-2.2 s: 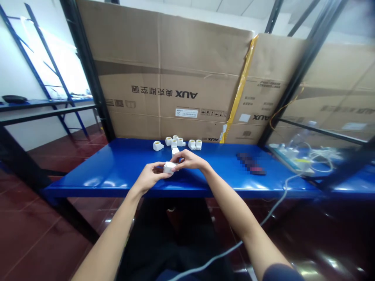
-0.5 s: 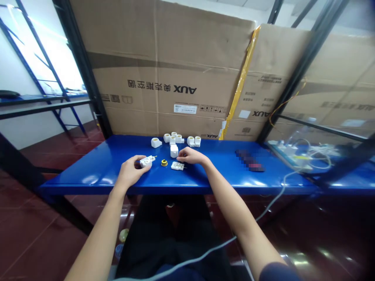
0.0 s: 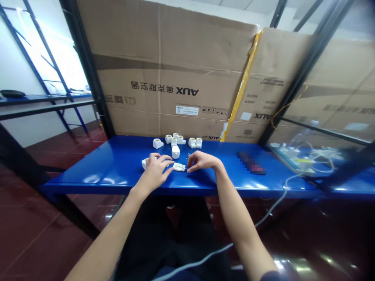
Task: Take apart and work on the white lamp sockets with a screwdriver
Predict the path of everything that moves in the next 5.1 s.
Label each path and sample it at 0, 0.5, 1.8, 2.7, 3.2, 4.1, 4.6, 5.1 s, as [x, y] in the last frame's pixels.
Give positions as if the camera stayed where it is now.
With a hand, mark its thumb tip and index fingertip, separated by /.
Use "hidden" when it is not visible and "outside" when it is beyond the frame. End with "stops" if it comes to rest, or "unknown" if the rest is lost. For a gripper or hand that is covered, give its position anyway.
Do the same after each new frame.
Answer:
white lamp socket housing: [145, 163] [145, 163] [157, 159] [152, 163] [156, 164] [157, 167] [155, 166] [153, 163]
small white switch piece: hidden hidden [167, 159] [187, 162] hidden hidden hidden hidden
left hand: [173, 168]/[174, 164] [179, 169]/[182, 166] [167, 163]/[165, 157] [160, 166]/[159, 159] [161, 170]/[159, 161] [162, 169]/[161, 163] [159, 167]/[157, 161] [158, 165]/[155, 159]
right hand: [187, 173]/[188, 169] [187, 170]/[188, 170] [167, 160]/[167, 161] [190, 164]/[189, 164] [179, 161]/[178, 162] [166, 167]/[168, 168] [169, 161]/[170, 163] [178, 158]/[181, 160]

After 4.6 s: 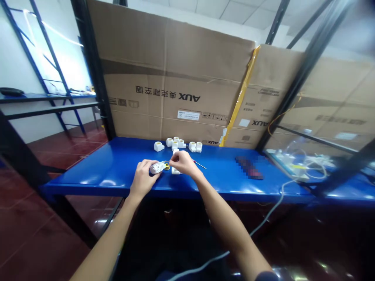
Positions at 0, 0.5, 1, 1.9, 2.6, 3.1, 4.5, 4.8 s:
white lamp socket housing: [157, 168] [155, 166] [156, 168] [157, 169] [160, 168] [160, 167] [164, 157] [163, 158]
small metal contact piece: hidden hidden hidden [161, 167] [175, 157] [180, 162] hidden hidden
left hand: [160, 169]/[159, 163] [160, 168]/[157, 161] [161, 170]/[159, 163] [164, 172]/[162, 166] [164, 171]/[161, 164] [164, 170]/[160, 163] [173, 162]/[170, 156] [178, 174]/[175, 169]
right hand: [170, 164]/[171, 165] [179, 161]/[182, 163] [162, 167]/[160, 167] [162, 168]/[162, 170] [177, 158]/[176, 159] [181, 157]/[179, 160] [184, 170]/[183, 171] [182, 171]/[182, 172]

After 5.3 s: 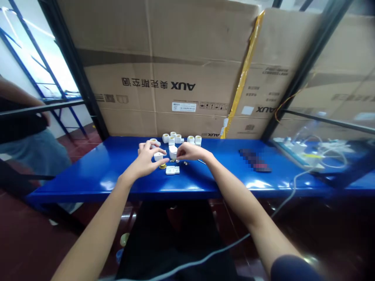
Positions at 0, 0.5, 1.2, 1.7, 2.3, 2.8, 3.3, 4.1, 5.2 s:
flat white socket cover: [172, 170] [172, 170] [171, 171] [176, 165] [177, 163] stops
white lamp socket with yellow insert: [173, 153] [173, 153] [174, 152] [179, 139] [202, 139] [201, 149] [202, 152] [204, 151] [199, 168]
small red-handled screwdriver: [196, 159] [196, 159] [196, 159] [196, 159] [196, 159] [196, 159] [195, 160] [196, 157] [189, 154]
left hand: [168, 160]/[166, 156] [164, 157]/[163, 155] [172, 174]/[171, 168] [177, 168]/[175, 162] [193, 164]/[194, 161] [191, 153]/[191, 155] [186, 155]/[185, 157] [194, 152]/[191, 153] [191, 152]/[185, 155]
right hand: [177, 160]/[179, 161] [182, 150]/[180, 150] [172, 157]/[169, 146] [178, 145]/[177, 133] [199, 143]/[200, 134] [202, 154]/[200, 146] [202, 156]/[199, 148] [206, 154]/[205, 148] [191, 155]/[194, 154]

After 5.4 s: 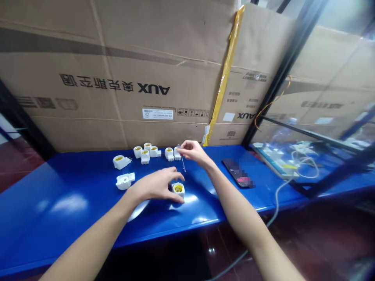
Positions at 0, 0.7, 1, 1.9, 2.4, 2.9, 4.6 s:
white lamp socket with yellow insert: [178, 191] [178, 163] [179, 177] stops
small red-handled screwdriver: [182, 157] [199, 140] [192, 149] [178, 161] stops
left hand: [184, 198]/[183, 184] [181, 163]/[181, 152] [181, 184]/[186, 170] [179, 183]/[179, 171] [179, 183]/[181, 174] [179, 185]/[178, 175] [179, 184]/[177, 174]
right hand: [175, 150]/[180, 153] [200, 133]/[199, 134] [190, 144]/[195, 143] [177, 160]/[179, 159] [173, 158]/[173, 158] [170, 155]/[175, 160] [173, 153]/[173, 156]

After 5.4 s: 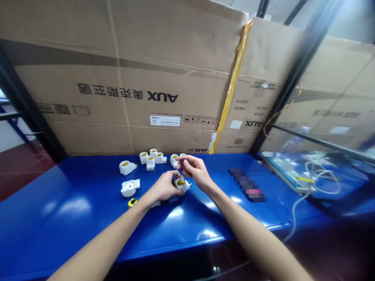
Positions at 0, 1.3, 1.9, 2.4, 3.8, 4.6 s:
small red-handled screwdriver: [180, 167] [182, 170] [182, 170] [183, 167] [190, 233] [181, 170]
left hand: [183, 194]/[183, 182] [177, 187]/[181, 178] [177, 186]/[181, 177] [180, 189]/[181, 179] [183, 192]/[184, 179] [178, 190]/[185, 179]
right hand: [180, 162]/[178, 161] [182, 167]/[180, 169] [183, 168]/[181, 171] [179, 164]/[182, 162] [195, 247]/[188, 233] [179, 170]/[180, 171]

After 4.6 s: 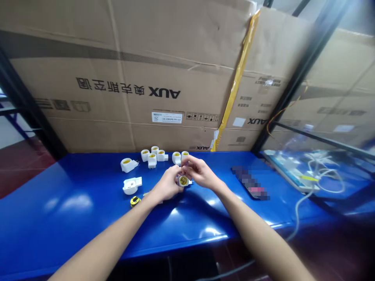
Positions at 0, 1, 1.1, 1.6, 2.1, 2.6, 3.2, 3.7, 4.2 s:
right hand: [182, 168]/[183, 169] [183, 159]/[184, 160] [182, 159]/[188, 160] [182, 163]/[183, 165] [181, 164]/[183, 165] [182, 162]/[185, 162] [184, 159]/[184, 159] [182, 162]/[184, 158] [182, 163]/[186, 161]

